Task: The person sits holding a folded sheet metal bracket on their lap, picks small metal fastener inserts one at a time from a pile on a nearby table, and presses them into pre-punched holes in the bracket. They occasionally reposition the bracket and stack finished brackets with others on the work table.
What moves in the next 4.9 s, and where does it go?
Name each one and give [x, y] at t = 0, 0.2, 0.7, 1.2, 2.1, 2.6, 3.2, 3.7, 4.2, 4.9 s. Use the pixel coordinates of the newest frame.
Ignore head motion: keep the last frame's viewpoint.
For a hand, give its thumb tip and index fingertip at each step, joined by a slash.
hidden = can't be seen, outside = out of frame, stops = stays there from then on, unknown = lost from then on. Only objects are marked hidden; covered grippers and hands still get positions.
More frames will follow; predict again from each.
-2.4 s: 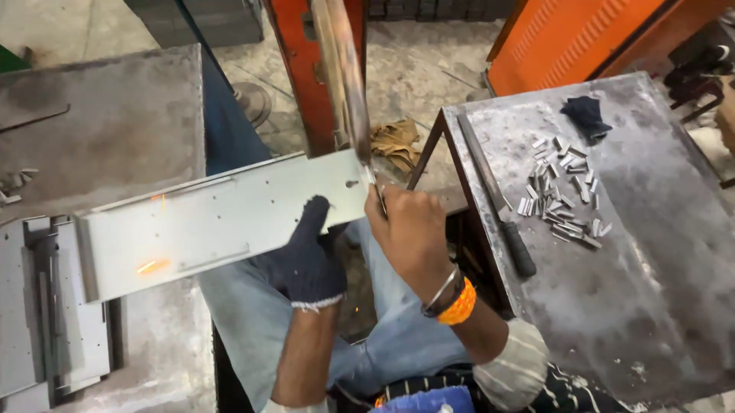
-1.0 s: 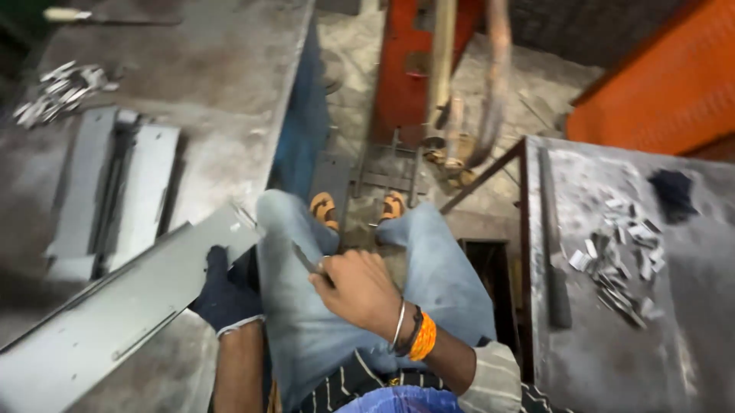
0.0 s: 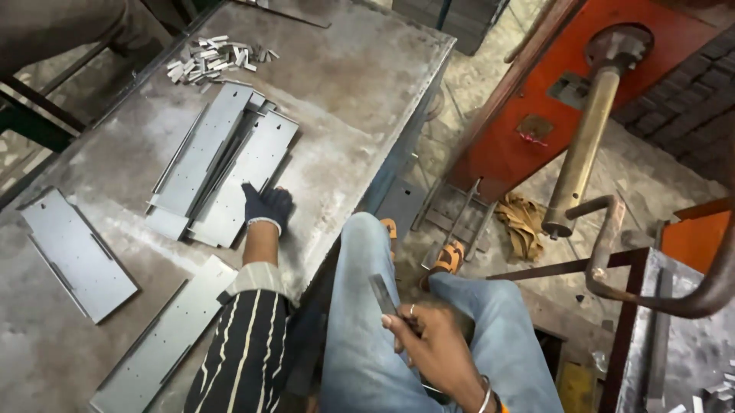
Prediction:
folded sheet metal bracket: [243, 178] [250, 179] [334, 232] [516, 289] [671, 379] [667, 381] [609, 351] [575, 327] [622, 326] [611, 306]
flat metal strip tool: [384, 298] [387, 289] [486, 256] [639, 352] [657, 392] [683, 404] [666, 387] [689, 392] [695, 367] [667, 340]
small metal insert: hidden hidden hidden hidden [699, 406] outside [670, 368] [690, 368] [696, 333] [671, 315]
left hand: [245, 185]/[271, 189] [255, 191]/[269, 186] [313, 237]/[318, 230] [479, 296]/[480, 274] [598, 345]/[593, 337] [579, 368]/[584, 343] [527, 361]/[559, 340] [495, 331]/[510, 319] [525, 324]/[559, 311] [533, 307]/[548, 297]
right hand: [386, 321]/[395, 334] [386, 312]/[395, 327] [483, 276]/[475, 274] [627, 365]/[620, 362] [686, 404]/[687, 407] outside [661, 388]/[667, 390] [688, 386]/[700, 380] [689, 355]/[704, 346] [662, 335]/[662, 361]

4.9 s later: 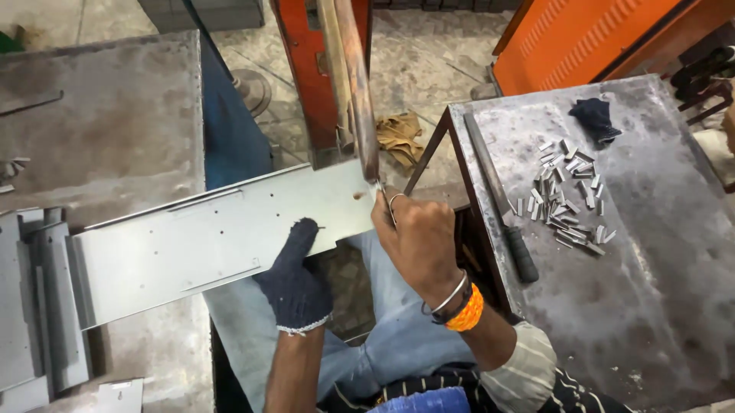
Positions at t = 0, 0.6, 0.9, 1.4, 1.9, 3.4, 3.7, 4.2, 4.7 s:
folded sheet metal bracket: [224, 239] [209, 216] [205, 224] [26, 391] outside outside stops
folded sheet metal bracket: [67, 333] [67, 333] [67, 333] [67, 333] [67, 333] outside hidden [227, 279] [502, 226]
flat metal strip tool: [385, 204] [386, 200] [389, 210] [328, 254] [208, 368] [210, 319] [266, 254] [401, 232] [523, 223]
small metal insert: [374, 184] [377, 176] [376, 181] [314, 221] [163, 364] hidden hidden hidden hidden
left hand: [310, 244]/[312, 228] [309, 216]/[310, 199] [303, 215]/[306, 203] [260, 268]/[244, 257] outside [162, 303]/[154, 305] [115, 314]/[119, 304] [272, 269]/[276, 256] [319, 249]/[322, 237]
right hand: [376, 203]/[395, 221] [378, 196]/[395, 213] [381, 203]/[396, 213] [326, 255]/[348, 263] [231, 372]/[248, 365] [220, 331]/[228, 327] [284, 269]/[283, 268] [408, 241]/[405, 242] [533, 229]/[536, 227]

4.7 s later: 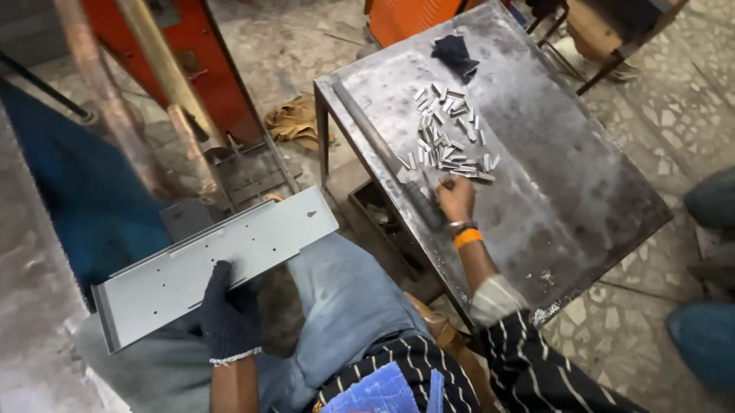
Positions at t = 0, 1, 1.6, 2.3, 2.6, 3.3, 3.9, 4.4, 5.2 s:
folded sheet metal bracket: [216, 266] [136, 307] [17, 397] outside outside outside outside outside outside
flat metal strip tool: [430, 184] [311, 215] [271, 235] [259, 212] [257, 207] [257, 213] [165, 352] outside outside
small metal insert: hidden [294, 203] [237, 219] [230, 205] [223, 197] [245, 186] [147, 347] outside outside
left hand: [222, 282]/[225, 267] [241, 307]/[231, 287] [218, 328]/[197, 323] [184, 306]/[173, 278] [171, 276]/[163, 263] [181, 278]/[161, 257] outside outside outside
right hand: [440, 186]/[442, 183] [301, 210]/[312, 198] [259, 232]/[257, 209] [247, 214]/[270, 219] [241, 207]/[269, 210] [242, 218]/[245, 198] [169, 361]/[187, 346] outside outside

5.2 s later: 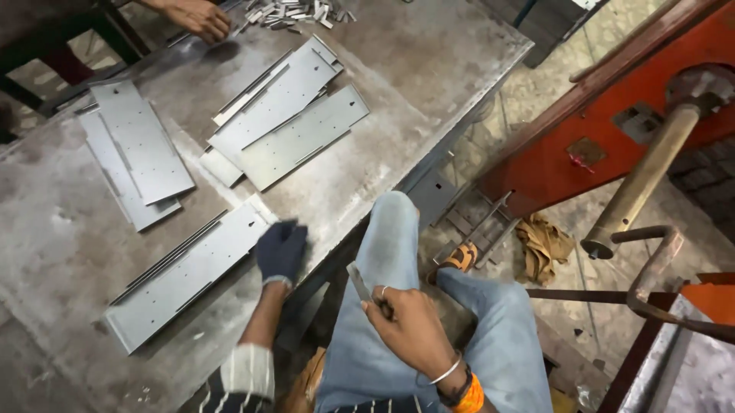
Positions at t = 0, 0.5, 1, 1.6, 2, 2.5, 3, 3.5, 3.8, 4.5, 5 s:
folded sheet metal bracket: [273, 103] [273, 103] [277, 94] [311, 112] [317, 139] [327, 144] [328, 130] [364, 141] [378, 186] [490, 281] [474, 268]
folded sheet metal bracket: [305, 138] [312, 120] [296, 102] [328, 135] [317, 135] [370, 125] stops
stack of folded sheet metal brackets: [222, 168] [222, 168] [211, 153] [293, 129] [290, 144] [413, 123] stops
flat metal strip tool: [361, 285] [361, 252] [341, 164] [343, 144] [346, 128] [419, 181] [492, 246] [517, 257] [554, 290] outside outside
left hand: [302, 228]/[297, 227] [319, 152]/[291, 98] [295, 103]/[261, 60] [324, 114]/[301, 88] [332, 107]/[327, 108] [339, 140]/[344, 164] [332, 143]/[345, 149] [352, 153]/[357, 149] [384, 200]/[390, 194] [522, 321]/[530, 312] [511, 301]/[519, 299]
right hand: [364, 303]/[382, 313] [365, 269]/[378, 278] [339, 171]/[337, 180] [340, 147]/[337, 151] [343, 134]/[340, 137] [414, 196]/[403, 198] [487, 266]/[475, 267] [509, 275]/[498, 276] [542, 307]/[528, 305] outside outside

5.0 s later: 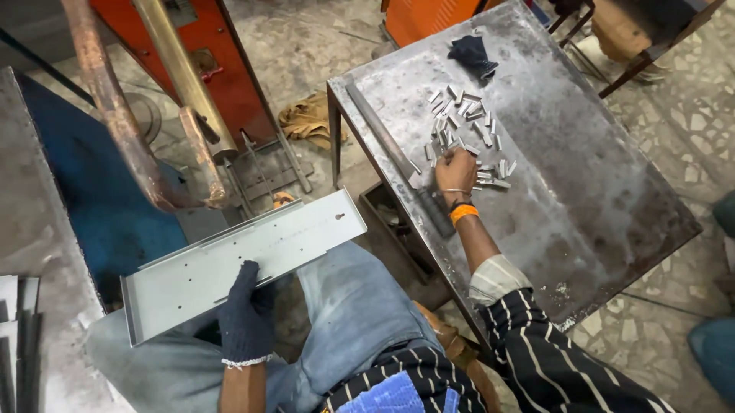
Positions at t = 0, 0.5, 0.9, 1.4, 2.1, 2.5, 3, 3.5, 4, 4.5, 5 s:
folded sheet metal bracket: [243, 266] [245, 267] [242, 270] [206, 295] [90, 326] [88, 331] [121, 307] [110, 290] [70, 384] outside outside
flat metal strip tool: [421, 180] [419, 179] [416, 147] [341, 215] [248, 220] [251, 226] [263, 219] [256, 223] [225, 259] outside outside
small metal insert: hidden [438, 151] [427, 146] [326, 201] [232, 208] [234, 215] [246, 205] [258, 194] [205, 239] hidden hidden
left hand: [245, 280]/[254, 265] [251, 277]/[260, 265] [265, 292]/[259, 273] [250, 320]/[243, 305] [200, 305]/[180, 285] [193, 307]/[182, 285] [191, 280]/[189, 264] [191, 270]/[185, 253] [157, 327]/[142, 318] outside outside
right hand: [442, 159]/[445, 156] [430, 156]/[434, 155] [413, 152]/[419, 155] [336, 211]/[353, 190] [236, 223]/[247, 214] [236, 222]/[261, 231] [250, 220]/[281, 234] [240, 226]/[259, 230] [212, 270]/[248, 267] outside outside

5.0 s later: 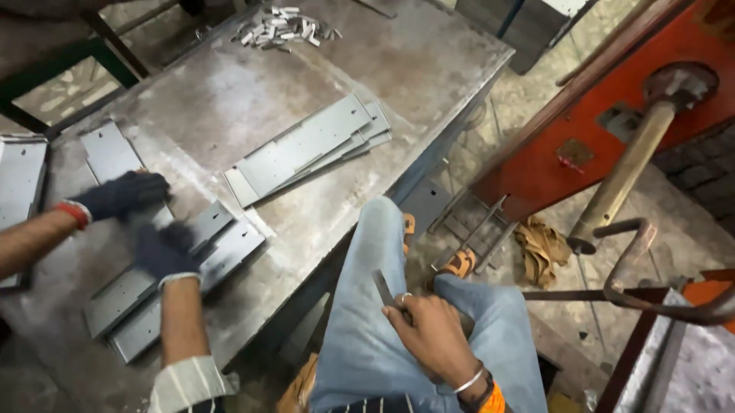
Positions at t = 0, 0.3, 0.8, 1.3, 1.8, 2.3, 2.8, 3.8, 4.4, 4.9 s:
folded sheet metal bracket: [302, 146] [294, 144] [309, 112] [346, 102] [349, 129] [492, 191] [654, 339] [668, 367] [713, 366] [729, 352]
stack of folded sheet metal brackets: [333, 149] [333, 149] [334, 133] [335, 132] [347, 130] stops
flat metal strip tool: [385, 291] [390, 281] [407, 282] [415, 271] [437, 268] [582, 317] outside [651, 403] [692, 378] [678, 357]
small metal insert: hidden hidden hidden hidden hidden hidden hidden [691, 409] [693, 364] [681, 333]
left hand: [139, 228]/[157, 232] [310, 145]/[314, 145] [324, 171]/[298, 112] [370, 141]/[351, 111] [341, 145]/[357, 142] [410, 183]/[415, 178] [500, 281]/[506, 278] [495, 297]/[503, 295] [495, 322]/[517, 308] [500, 303]/[513, 290]
right hand: [386, 309]/[399, 318] [390, 299]/[404, 309] [408, 299]/[420, 306] [417, 287]/[425, 291] [435, 283]/[454, 301] [571, 331]/[564, 333] outside [676, 405]/[677, 412] [680, 373]/[700, 376] [677, 352]/[694, 345]

